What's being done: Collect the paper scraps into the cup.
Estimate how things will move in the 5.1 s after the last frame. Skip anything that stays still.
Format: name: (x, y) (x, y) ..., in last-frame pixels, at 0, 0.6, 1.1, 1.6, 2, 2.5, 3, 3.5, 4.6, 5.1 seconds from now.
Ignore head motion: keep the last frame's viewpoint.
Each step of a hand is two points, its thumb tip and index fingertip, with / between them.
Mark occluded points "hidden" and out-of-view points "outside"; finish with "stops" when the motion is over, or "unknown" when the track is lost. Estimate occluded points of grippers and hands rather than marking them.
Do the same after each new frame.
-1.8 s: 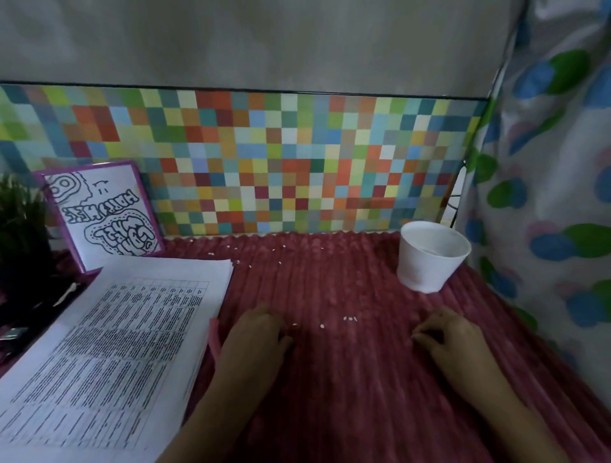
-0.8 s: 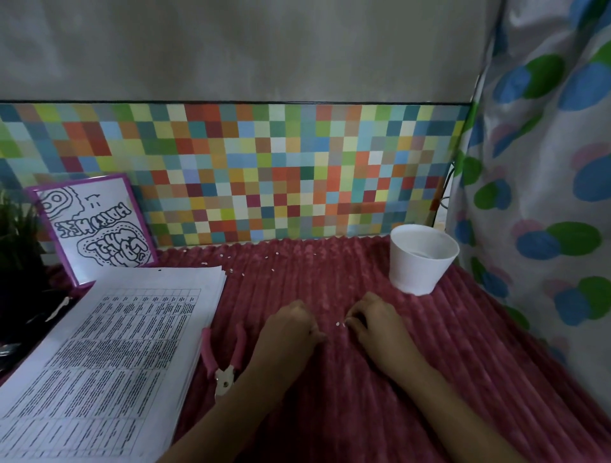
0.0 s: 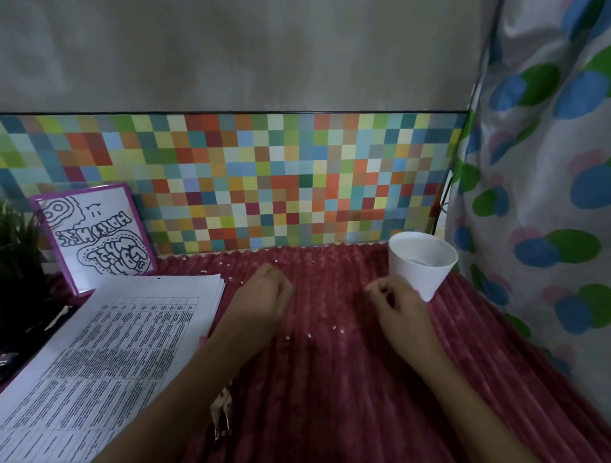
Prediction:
left hand: (288, 284)/(287, 298) (415, 242)/(409, 245) (401, 242)/(403, 235) (298, 335)/(295, 330) (293, 318)/(292, 323) (315, 324)/(310, 326) (293, 280)/(289, 290) (410, 232)/(409, 239) (361, 236)/(379, 221) (189, 258)/(193, 270)
right hand: (372, 286)/(367, 297) (438, 247)/(436, 247) (429, 244)/(430, 237) (338, 341)/(337, 334) (346, 326)/(343, 327) (333, 331)/(329, 336) (365, 297)/(363, 306) (435, 238)/(430, 242) (428, 222)/(417, 211) (247, 260)/(242, 269)

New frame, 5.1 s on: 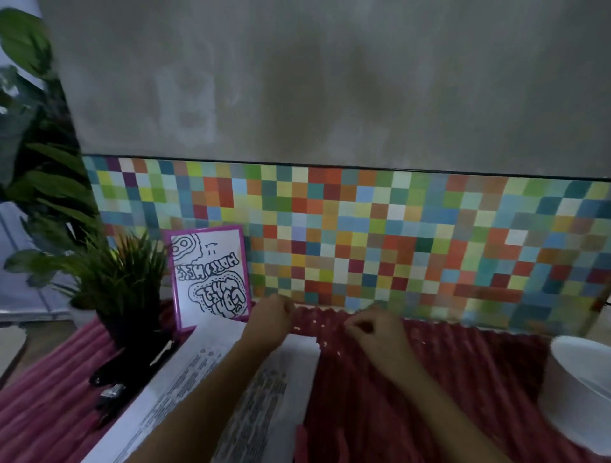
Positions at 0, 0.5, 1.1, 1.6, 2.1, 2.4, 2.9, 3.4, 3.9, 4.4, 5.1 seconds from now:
left hand: (287, 312)/(290, 328) (297, 312)/(297, 316) (275, 289)/(272, 306) (272, 299)/(274, 299) (341, 243)/(339, 254) (556, 307)/(550, 308) (593, 360)/(600, 370) (600, 356)/(601, 349) (328, 313)/(327, 329) (324, 331)/(324, 335) (338, 311)/(339, 320)
right hand: (350, 329)/(345, 340) (335, 335)/(332, 340) (317, 320)/(321, 332) (335, 311)/(337, 323) (411, 233)/(412, 250) outside outside outside (391, 341)/(374, 340) (342, 348)/(338, 353) (373, 353)/(372, 357)

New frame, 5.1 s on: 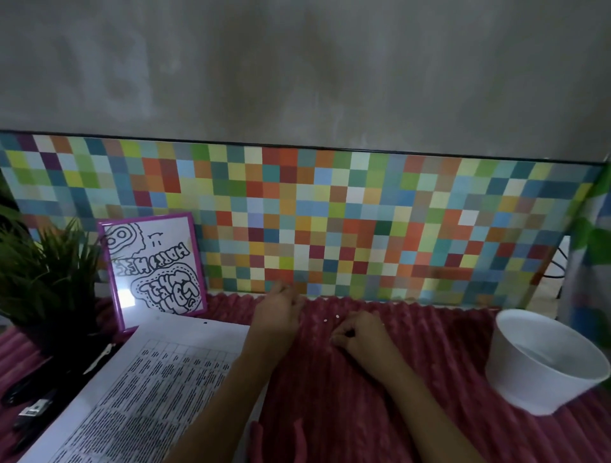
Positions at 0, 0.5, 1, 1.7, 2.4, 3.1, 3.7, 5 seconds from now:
left hand: (297, 299)/(298, 308) (318, 306)/(316, 307) (310, 285)/(313, 302) (522, 323)/(526, 325) (523, 319)/(514, 331) (343, 319)/(341, 316) (331, 306)/(337, 315) (452, 278)/(448, 283)
right hand: (335, 339)/(333, 343) (393, 305)/(389, 313) (397, 311)/(390, 322) (559, 331)/(546, 331) (560, 338)/(540, 331) (383, 330)/(383, 327) (394, 316)/(388, 324) (499, 241)/(499, 255)

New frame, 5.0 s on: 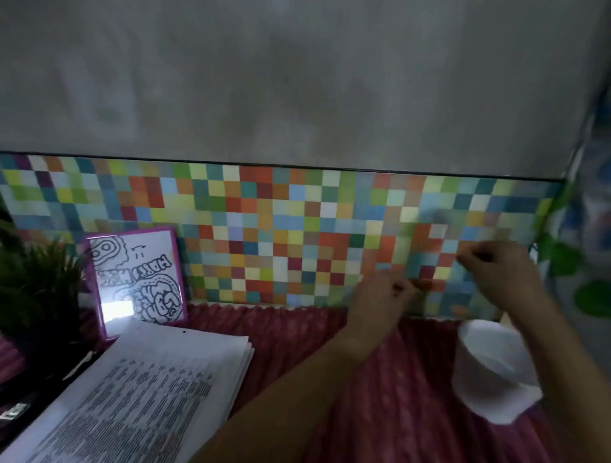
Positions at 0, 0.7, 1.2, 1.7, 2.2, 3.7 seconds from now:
right hand: (459, 254)/(460, 267) (505, 377)/(521, 382) (525, 359)/(502, 361) (224, 308)/(219, 309) (198, 308)/(186, 308) (529, 364)/(516, 362)

